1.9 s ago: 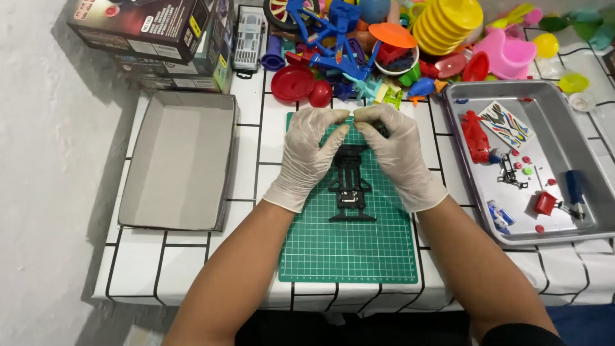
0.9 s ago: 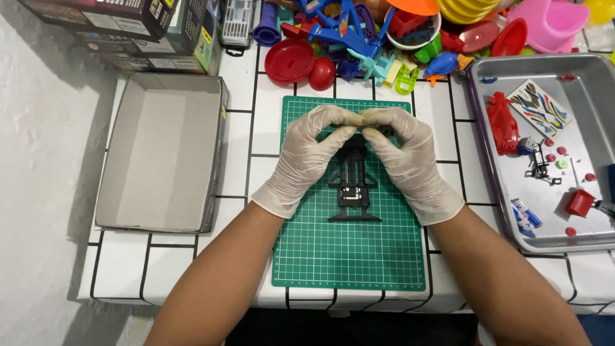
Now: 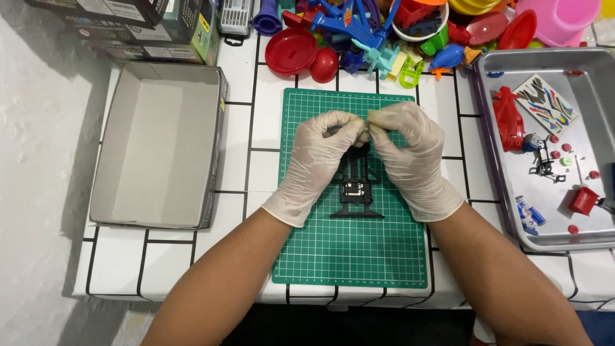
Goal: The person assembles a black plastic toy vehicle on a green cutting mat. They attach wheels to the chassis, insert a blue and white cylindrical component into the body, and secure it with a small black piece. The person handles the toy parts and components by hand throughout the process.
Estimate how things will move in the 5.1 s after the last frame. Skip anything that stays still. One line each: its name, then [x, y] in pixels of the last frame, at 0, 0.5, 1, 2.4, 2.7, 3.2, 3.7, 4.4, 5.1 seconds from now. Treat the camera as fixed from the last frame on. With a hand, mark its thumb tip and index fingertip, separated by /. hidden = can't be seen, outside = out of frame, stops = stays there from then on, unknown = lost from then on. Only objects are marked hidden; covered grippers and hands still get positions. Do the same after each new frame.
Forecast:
tiny metal pin: [367, 122] [363, 122] [360, 122] [368, 121] [367, 123] [358, 145] stops
left hand: [366, 123]/[369, 128] [361, 121]/[365, 128] [359, 122]/[363, 130] [363, 121]/[365, 115] [363, 123]/[366, 116] [346, 124]/[345, 100] [348, 136]/[349, 112] [352, 145]/[351, 118] [350, 143]/[354, 116]
right hand: [368, 120]/[369, 118] [366, 119]/[364, 116] [363, 120]/[363, 118] [377, 118]/[373, 115] [367, 126]/[370, 119] [366, 144]/[366, 143] [362, 149]/[362, 148] stops

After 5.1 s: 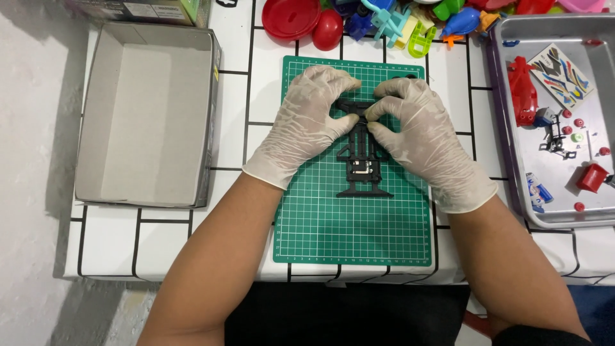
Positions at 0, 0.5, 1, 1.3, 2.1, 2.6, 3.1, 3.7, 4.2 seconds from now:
left hand: [356, 117]/[361, 88] [358, 119]/[361, 89] [360, 115]/[362, 86] [350, 108]/[361, 84] [349, 87]/[357, 68] [333, 73]/[341, 55] [324, 76]/[333, 60] [327, 78]/[336, 67] [347, 85]/[350, 59]
right hand: [374, 126]/[372, 119] [372, 125]/[372, 119] [372, 126]/[370, 118] [373, 127]/[370, 117] [401, 90]/[395, 84] [433, 83]/[425, 65] [398, 107]/[387, 80] [397, 101]/[386, 83] [444, 97]/[444, 70]

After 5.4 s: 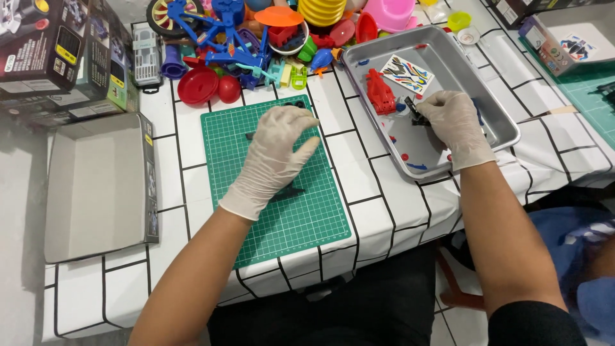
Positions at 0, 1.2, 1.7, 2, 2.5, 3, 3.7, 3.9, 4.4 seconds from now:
small black plastic cover piece: [412, 107] [254, 115] [261, 122] [261, 125] [264, 133] [263, 137] stops
left hand: [321, 138]/[320, 123] [238, 113]/[238, 108] [243, 121]/[244, 116] [241, 124]/[245, 121] [253, 131]/[253, 127] [252, 142]/[254, 137] [254, 146]/[256, 143] stops
right hand: [422, 107]/[422, 106] [265, 91]/[256, 93] [273, 116]/[269, 114] [278, 125]/[267, 123] [272, 135]/[269, 128] [274, 139]/[266, 133] [273, 141]/[264, 137] stops

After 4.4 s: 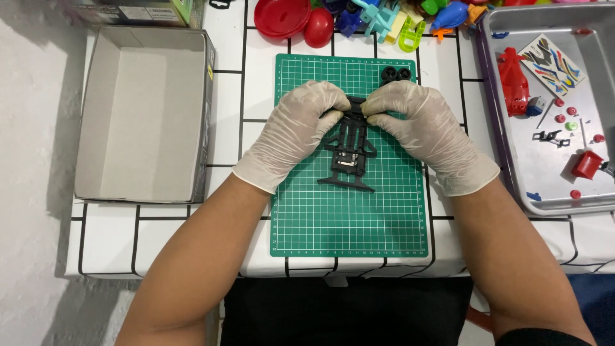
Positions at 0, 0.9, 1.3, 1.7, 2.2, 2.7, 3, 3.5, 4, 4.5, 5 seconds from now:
black toy car chassis: [351, 144] [350, 145] [350, 144] [352, 144] [351, 143] [349, 136] [350, 136] [358, 123] [364, 114] [371, 113] [376, 119]
small black plastic cover piece: [356, 109] [355, 109] [354, 108] [356, 109] [356, 111] [357, 103] [356, 102] [362, 85] [372, 82] [378, 91] [383, 105]
left hand: [343, 112]/[348, 112] [340, 113]/[345, 115] [339, 112]/[344, 116] [341, 108]/[353, 100] [348, 124]/[341, 106] [344, 106]/[342, 99] [343, 102]/[337, 100] [348, 91]/[343, 81] [359, 89]/[354, 79] [365, 98]/[359, 89] [378, 110]/[371, 87]
right hand: [368, 118]/[360, 110] [374, 118]/[357, 114] [373, 118]/[357, 115] [376, 118]/[365, 103] [373, 125]/[372, 110] [369, 116]/[371, 105] [371, 114]/[369, 102] [372, 98]/[377, 79] [375, 101]/[381, 81] [384, 105]/[389, 90] [391, 111]/[392, 96]

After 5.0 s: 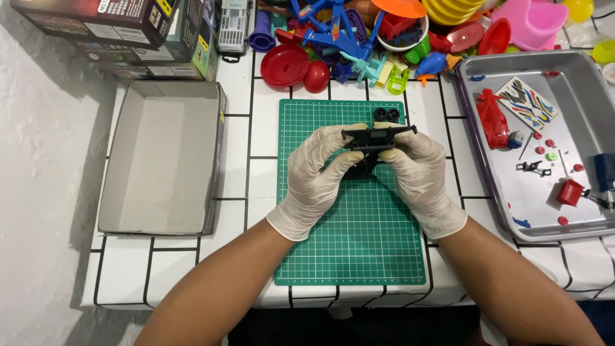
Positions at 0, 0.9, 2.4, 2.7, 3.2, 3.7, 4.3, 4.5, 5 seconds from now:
small black plastic cover piece: [372, 145] [377, 143] [380, 155] [380, 154] [382, 152] [382, 153] [379, 146] stops
left hand: [366, 151]/[359, 132] [371, 153]/[364, 135] [366, 157]/[358, 138] [364, 155]/[360, 137] [369, 154]/[361, 144] [369, 150]/[365, 146] [364, 151]/[361, 136] stops
right hand: [381, 149]/[381, 136] [391, 144]/[385, 129] [386, 156]/[393, 144] [384, 156]/[393, 142] [387, 154]/[398, 140] [385, 157]/[395, 144] [384, 155]/[394, 145] [385, 154]/[393, 144] [387, 151]/[394, 135]

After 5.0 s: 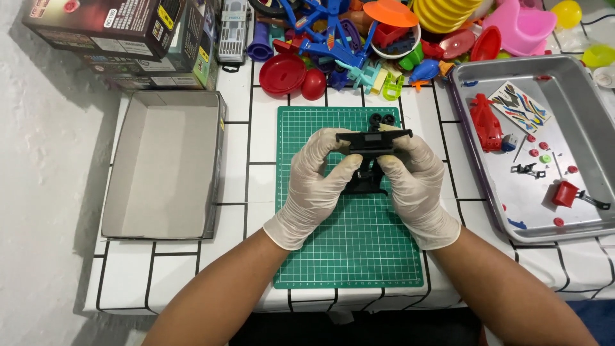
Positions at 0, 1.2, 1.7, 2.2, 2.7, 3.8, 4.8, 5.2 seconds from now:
black toy car chassis: [369, 164] [358, 161] [361, 160] [357, 160] [354, 167] [354, 167] [349, 178] [349, 180]
small black plastic cover piece: [371, 149] [363, 136] [369, 147] [363, 136] [358, 134] [355, 133] hidden hidden
left hand: [360, 155]/[355, 142] [350, 142]/[346, 135] [355, 150]/[351, 140] [350, 144]/[347, 139] [340, 135]/[345, 137] [339, 133]/[342, 139] [353, 142]/[348, 149] [354, 143]/[349, 149]
right hand: [382, 156]/[388, 140] [376, 147]/[377, 138] [371, 156]/[377, 144] [371, 152]/[376, 141] [368, 142]/[373, 134] [365, 138]/[353, 133] [356, 164]/[346, 133] [357, 164]/[346, 135]

